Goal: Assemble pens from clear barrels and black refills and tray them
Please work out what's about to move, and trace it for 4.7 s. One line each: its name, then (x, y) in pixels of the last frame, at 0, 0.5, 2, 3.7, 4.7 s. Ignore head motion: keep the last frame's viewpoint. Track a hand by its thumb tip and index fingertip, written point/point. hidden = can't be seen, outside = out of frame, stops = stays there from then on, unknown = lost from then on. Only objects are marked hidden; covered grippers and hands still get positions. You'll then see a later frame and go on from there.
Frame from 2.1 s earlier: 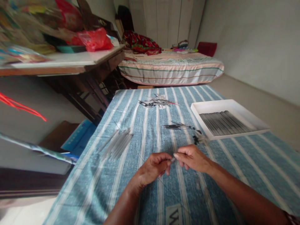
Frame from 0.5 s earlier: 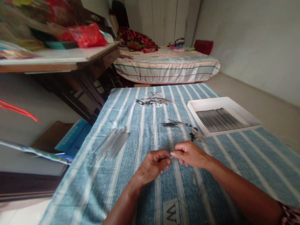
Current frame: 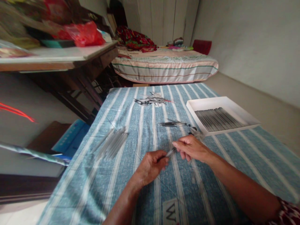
clear pen barrel: (168, 155) (161, 147) (158, 153) (184, 129) (204, 120)
left hand: (170, 159)/(170, 166) (165, 151)/(163, 154) (157, 144)/(155, 145) (165, 144)/(163, 147) (169, 149)/(167, 152)
right hand: (173, 143)/(180, 152) (186, 158)/(197, 165) (169, 171)/(175, 171) (188, 132)/(189, 138) (202, 120)/(204, 124)

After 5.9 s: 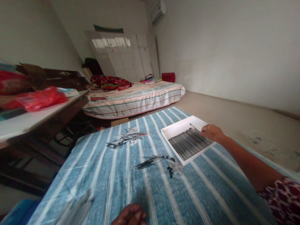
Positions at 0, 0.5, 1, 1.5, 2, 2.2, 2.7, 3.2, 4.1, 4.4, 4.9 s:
clear pen barrel: hidden hidden hidden hidden hidden hidden hidden hidden (122, 210) (123, 217) (129, 220)
black pen refill: hidden hidden hidden hidden hidden hidden hidden hidden (150, 183) (145, 193) (145, 198)
right hand: (200, 133)/(203, 135) (204, 134)/(207, 137) (207, 134)/(210, 137) (188, 219)/(194, 220) outside outside outside (158, 179)/(159, 183) (158, 179)/(158, 183) (156, 183)/(154, 184) (155, 185)/(152, 187)

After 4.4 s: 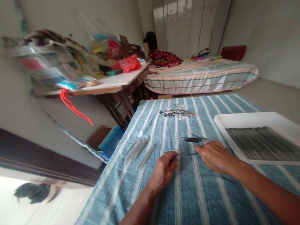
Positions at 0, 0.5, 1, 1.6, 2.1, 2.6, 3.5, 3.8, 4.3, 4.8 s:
clear pen barrel: (174, 159) (178, 164) (181, 172) (185, 178) (187, 179) (187, 181) (186, 180) (185, 174) (176, 177) (172, 180)
black pen refill: (190, 154) (190, 158) (192, 170) (195, 179) (196, 181) (197, 183) (192, 182) hidden hidden hidden
left hand: (177, 162)/(180, 159) (181, 166)/(185, 161) (185, 177)/(190, 178) (190, 186)/(194, 182) (190, 186)/(193, 181) (191, 189)/(194, 181) (193, 190)/(197, 194) (191, 178)/(194, 173) (183, 166)/(186, 163) (181, 167)/(186, 166)
right hand: (204, 153)/(200, 153) (203, 154)/(197, 154) (205, 168)/(200, 169) (208, 181)/(203, 182) (209, 184)/(204, 184) (209, 187)/(203, 189) (203, 188)/(201, 189) (218, 155)/(219, 158) (216, 141)/(215, 143) (216, 142)/(215, 143)

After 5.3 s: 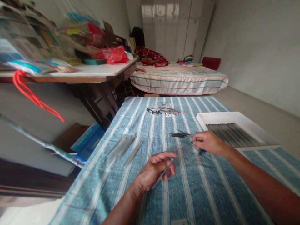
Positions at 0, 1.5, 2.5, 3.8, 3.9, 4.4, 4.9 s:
clear pen barrel: (162, 174) (174, 171) (180, 177) (183, 181) (184, 181) (186, 183) (177, 179)
small black pen end plug: (192, 142) (182, 169) (185, 176) hidden hidden hidden (179, 156)
left hand: (171, 161)/(176, 157) (180, 175)/(180, 173) (183, 181)/(184, 182) (185, 189)/(186, 186) (187, 189)/(186, 184) (189, 192)/(185, 195) (186, 174)/(179, 177)
right hand: (194, 142)/(193, 145) (183, 171)/(181, 172) (184, 179)/(189, 185) (186, 179)/(195, 190) (186, 177)/(195, 190) (187, 172)/(198, 186) (202, 156)/(201, 157)

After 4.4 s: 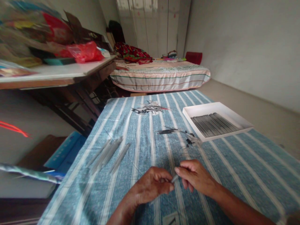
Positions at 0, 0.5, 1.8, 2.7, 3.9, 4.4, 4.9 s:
clear pen barrel: (173, 180) (164, 178) (156, 161) (162, 163) (168, 144) (227, 118) (226, 119)
small black pen end plug: hidden (165, 155) (142, 148) (140, 152) (157, 137) hidden hidden
clear pen cap: hidden (189, 149) (182, 169) (181, 171) hidden hidden hidden
left hand: (176, 189)/(174, 192) (172, 171)/(167, 175) (156, 154)/(154, 156) (156, 155)/(156, 158) unknown
right hand: (174, 169)/(185, 180) (189, 150)/(188, 151) (183, 171)/(185, 168) (174, 173)/(175, 172) (178, 152)/(183, 157) (231, 119)/(230, 121) (231, 120)/(230, 122)

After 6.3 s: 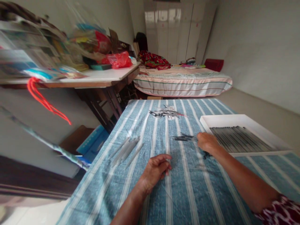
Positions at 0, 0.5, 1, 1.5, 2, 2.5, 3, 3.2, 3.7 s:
clear pen barrel: (166, 162) (168, 163) (165, 163) (169, 163) (169, 164) (169, 166) (166, 176) (167, 172) (166, 173)
black pen refill: hidden (187, 134) (186, 134) (183, 154) (183, 156) hidden hidden hidden hidden
left hand: (170, 164)/(172, 159) (171, 167)/(173, 162) (170, 164)/(172, 159) (174, 165)/(175, 161) (175, 166)/(175, 162) (175, 166)/(178, 159) (175, 164)/(177, 160) stops
right hand: (202, 140)/(199, 141) (195, 136)/(195, 136) (194, 139)/(195, 143) (197, 151)/(195, 155) (196, 152)/(194, 155) (189, 157)/(186, 156) (207, 159)/(205, 160) (210, 154)/(208, 155) (204, 140)/(203, 140)

